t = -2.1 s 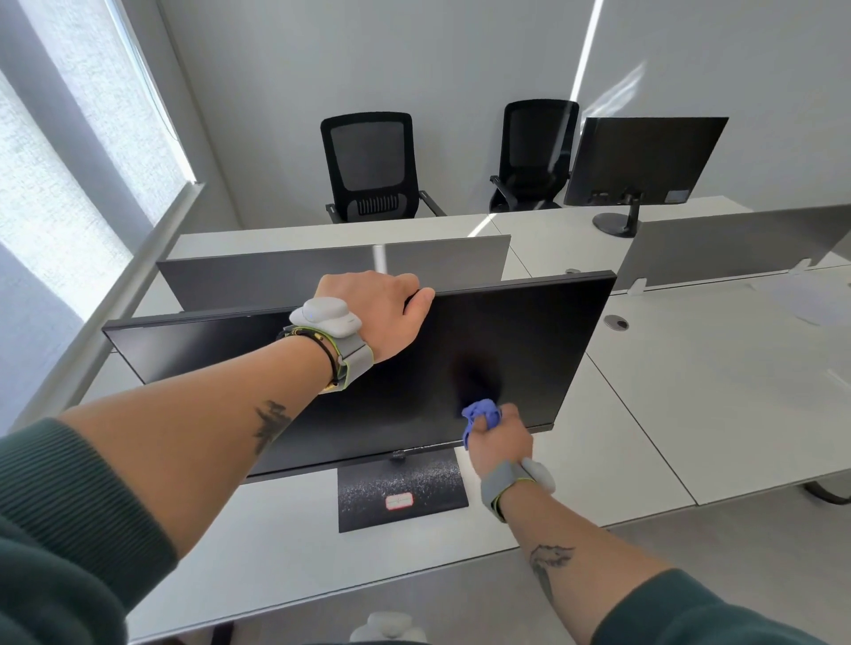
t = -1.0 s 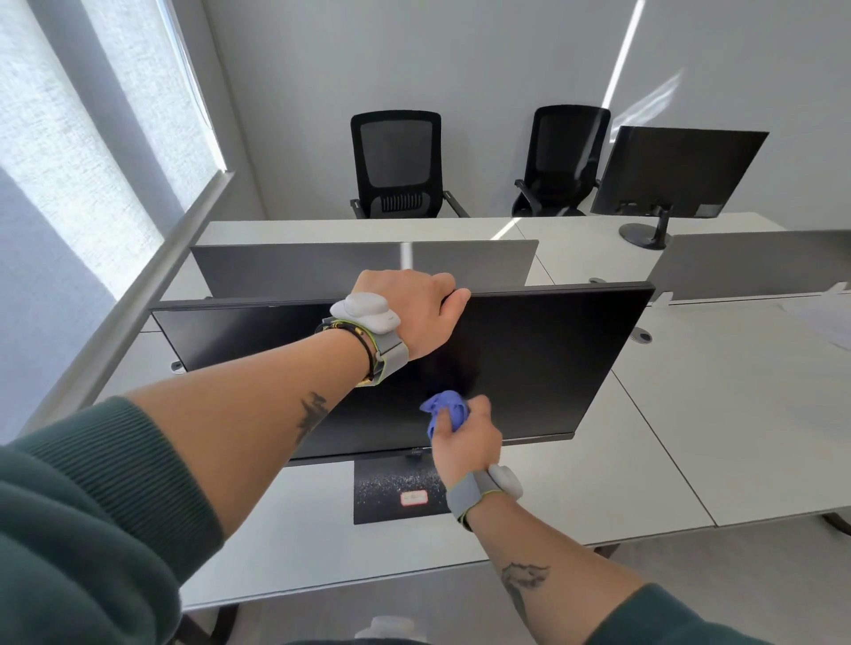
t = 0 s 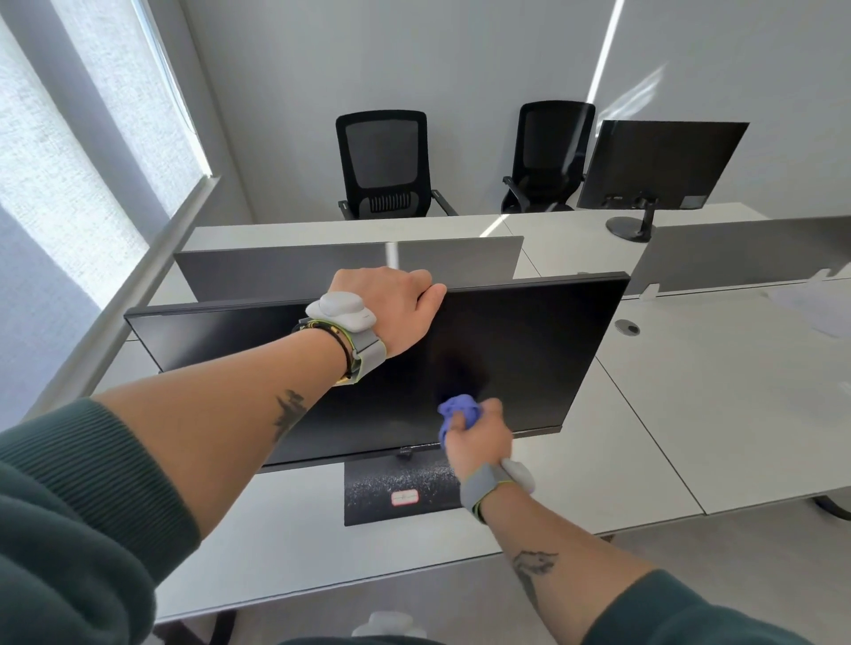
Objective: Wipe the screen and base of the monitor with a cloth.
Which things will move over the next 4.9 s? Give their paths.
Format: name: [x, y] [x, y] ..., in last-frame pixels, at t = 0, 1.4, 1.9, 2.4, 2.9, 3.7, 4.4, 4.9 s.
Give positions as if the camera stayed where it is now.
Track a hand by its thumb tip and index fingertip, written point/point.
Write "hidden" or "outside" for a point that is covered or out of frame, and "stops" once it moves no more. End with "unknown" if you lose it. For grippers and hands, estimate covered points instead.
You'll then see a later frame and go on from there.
blue cleaning cloth: [459, 412] [378, 452] [396, 458] [360, 455] [398, 457] [442, 452] [414, 471] [387, 475]
left hand: [441, 275]/[406, 297] [314, 349]/[337, 280] [305, 346]/[337, 282] [301, 346]/[335, 276] [313, 350]/[344, 283] [458, 278]/[418, 302] stops
right hand: [463, 409]/[470, 414] [397, 456]/[382, 455] [401, 463]/[398, 456] [370, 459]/[374, 466] [393, 454]/[404, 462] [450, 450]/[454, 450] [429, 448]/[421, 467] [404, 451]/[400, 473]

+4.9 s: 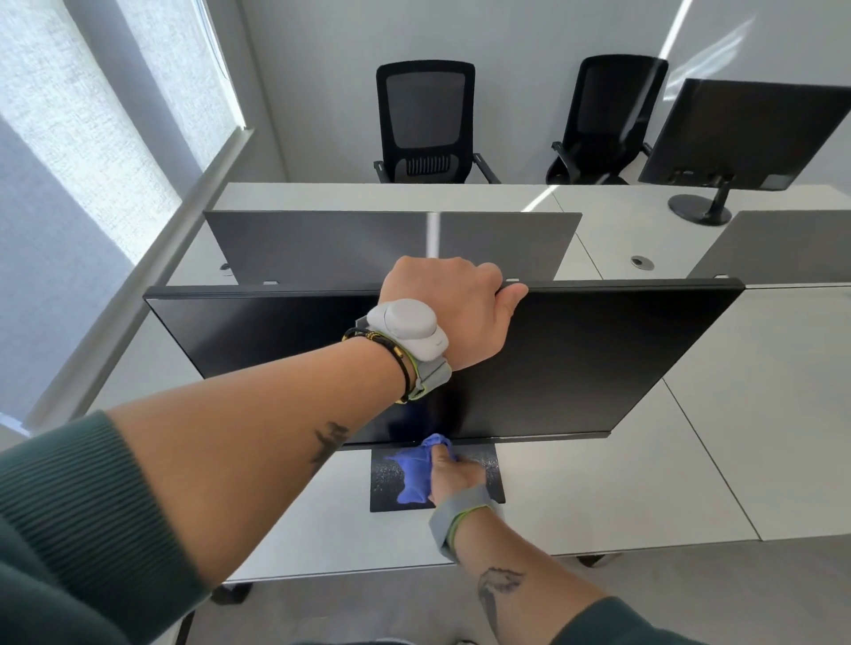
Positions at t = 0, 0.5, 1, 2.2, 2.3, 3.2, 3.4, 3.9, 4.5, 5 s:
blue cleaning cloth: [418, 469] [395, 471] [397, 470] [554, 453] [550, 453] [545, 460] [571, 453] [488, 465] [497, 464] [437, 469]
left hand: [523, 274]/[472, 295] [527, 274]/[476, 298] [524, 275]/[474, 298] [531, 272]/[474, 295] [534, 270]/[477, 294] [669, 289]/[604, 297] [666, 279]/[601, 292] [659, 277]/[594, 291] [653, 280]/[588, 295] [657, 283]/[593, 298]
right hand: [437, 445]/[431, 468] [405, 441]/[407, 467] [408, 443]/[411, 462] [576, 441]/[570, 456] [577, 443]/[572, 456] [558, 443]/[561, 461] [586, 437]/[584, 450] [499, 441]/[505, 456] [513, 439]/[509, 457] [450, 446]/[456, 470]

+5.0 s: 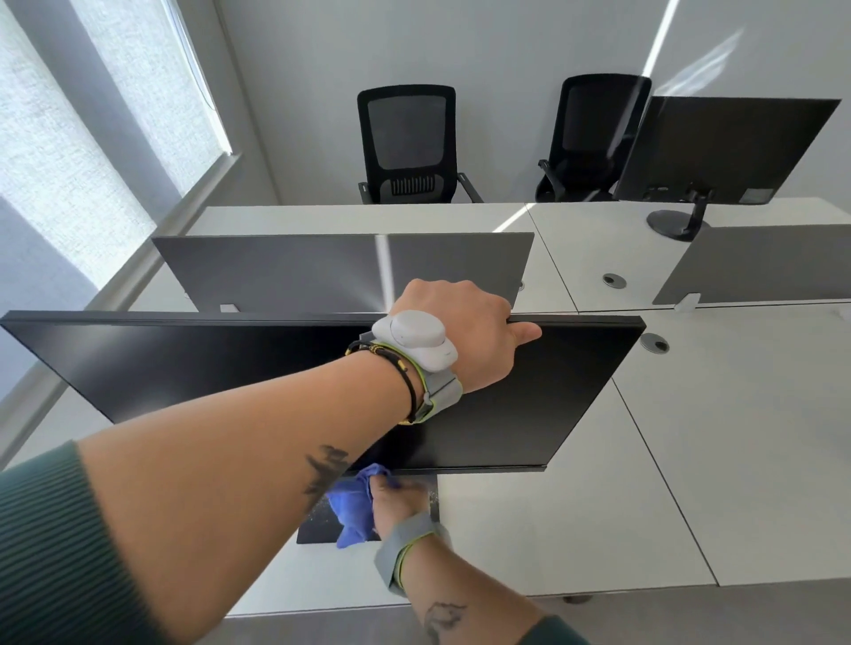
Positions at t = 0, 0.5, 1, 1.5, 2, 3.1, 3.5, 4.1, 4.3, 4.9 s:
blue cleaning cloth: [355, 504] [518, 480] [530, 472] [430, 489] [498, 475] [445, 490] [473, 475] [460, 483] [447, 483] [411, 497]
right hand: [374, 479]/[375, 506] [541, 462]/[534, 479] [564, 451]/[554, 468] [454, 472]/[449, 475] [520, 472]/[510, 481] [469, 472]/[459, 488] [495, 466]/[484, 465] [483, 477]/[482, 478] [470, 479]/[469, 481] [433, 473]/[427, 487]

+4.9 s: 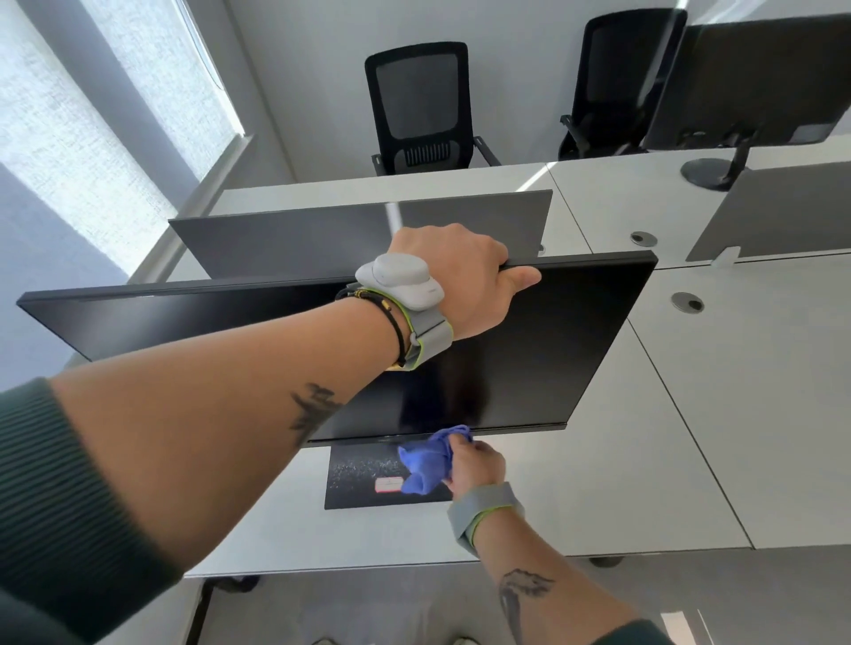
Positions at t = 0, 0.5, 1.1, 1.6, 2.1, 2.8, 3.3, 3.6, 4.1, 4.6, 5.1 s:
blue cleaning cloth: [429, 461] [334, 460] [375, 462] [344, 453] [318, 456] [307, 456] [310, 462] [305, 465] [334, 455] [339, 456] [445, 442]
left hand: [542, 257]/[475, 277] [543, 258]/[476, 279] [286, 218]/[279, 239] [180, 466]/[193, 421] [200, 427]/[198, 423] [253, 434]/[256, 430] [286, 430]/[293, 434] [287, 431]/[294, 434] [292, 433]/[302, 433] [312, 428]/[309, 428] [368, 422]/[374, 428]
right hand: [451, 439]/[445, 452] [360, 446]/[351, 451] [396, 439]/[399, 441] [356, 446]/[371, 438] [323, 447]/[324, 444] [319, 493]/[317, 451] [321, 470]/[311, 440] [316, 459]/[317, 439] [350, 450]/[353, 439] [350, 458]/[353, 451] [455, 479]/[451, 442]

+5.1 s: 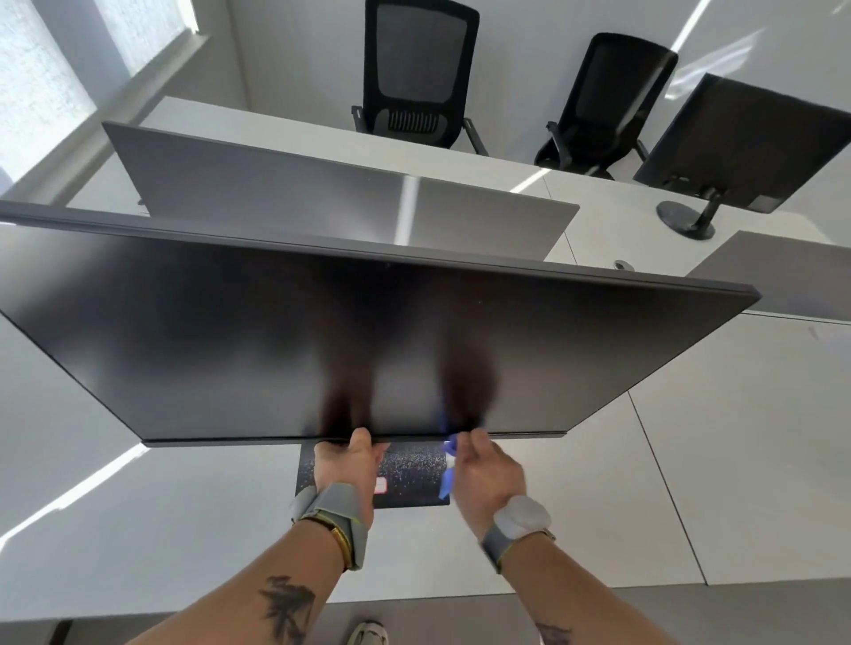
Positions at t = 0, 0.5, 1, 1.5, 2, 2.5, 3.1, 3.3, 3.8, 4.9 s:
blue cleaning cloth: [448, 467] [426, 461] [531, 456] [594, 477] [574, 489] [503, 511] [361, 424] [375, 361] [3, 365] [394, 574]
left hand: [363, 436]/[367, 443] [412, 432]/[400, 439] [421, 431]/[417, 435] [418, 437]/[422, 432] [421, 453]/[422, 448] [415, 460]/[422, 456] [262, 500]/[251, 506] [177, 527]/[172, 536] [2, 448]/[25, 453] [394, 564]/[382, 574]
right hand: [455, 509]/[456, 469] [431, 495]/[435, 463] [542, 458]/[535, 440] [585, 477]/[598, 477] [609, 477]/[607, 477] [535, 480]/[530, 492] [401, 375]/[396, 388] [425, 306]/[419, 318] [7, 306]/[13, 311] [401, 558]/[404, 545]

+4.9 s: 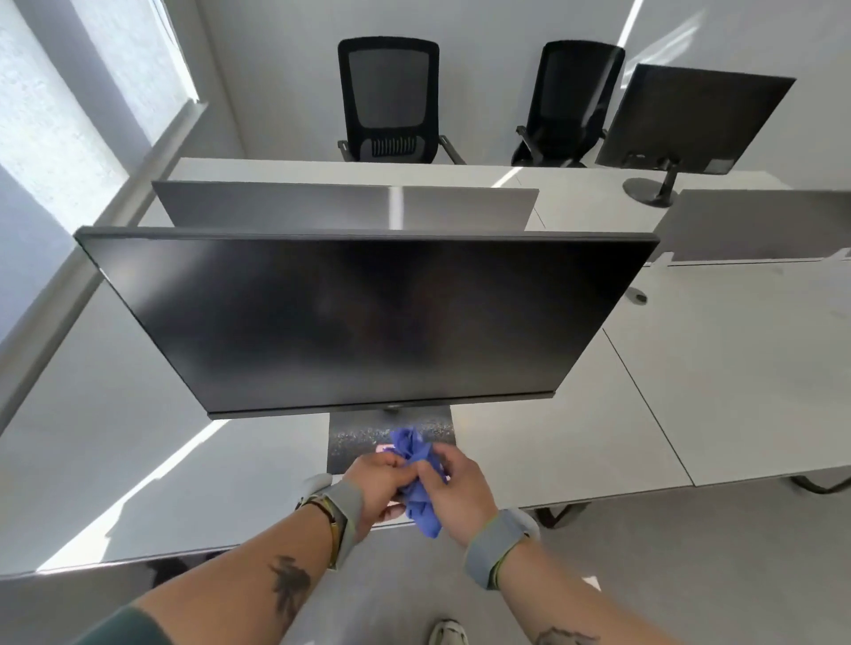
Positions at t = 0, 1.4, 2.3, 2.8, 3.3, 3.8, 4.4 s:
blue cleaning cloth: [418, 479] [560, 383] [497, 463] [420, 498] [277, 520] [134, 499] [175, 456]
left hand: [417, 473]/[408, 478] [449, 476]/[459, 457] [415, 514]/[415, 505] [337, 510]/[336, 518] [178, 576]/[209, 553] [24, 591]/[37, 526] outside
right hand: [422, 467]/[423, 458] [513, 392]/[531, 360] [507, 499]/[489, 481] [415, 543]/[404, 517] [274, 557]/[267, 527] [127, 530]/[109, 494] [153, 477]/[168, 454]

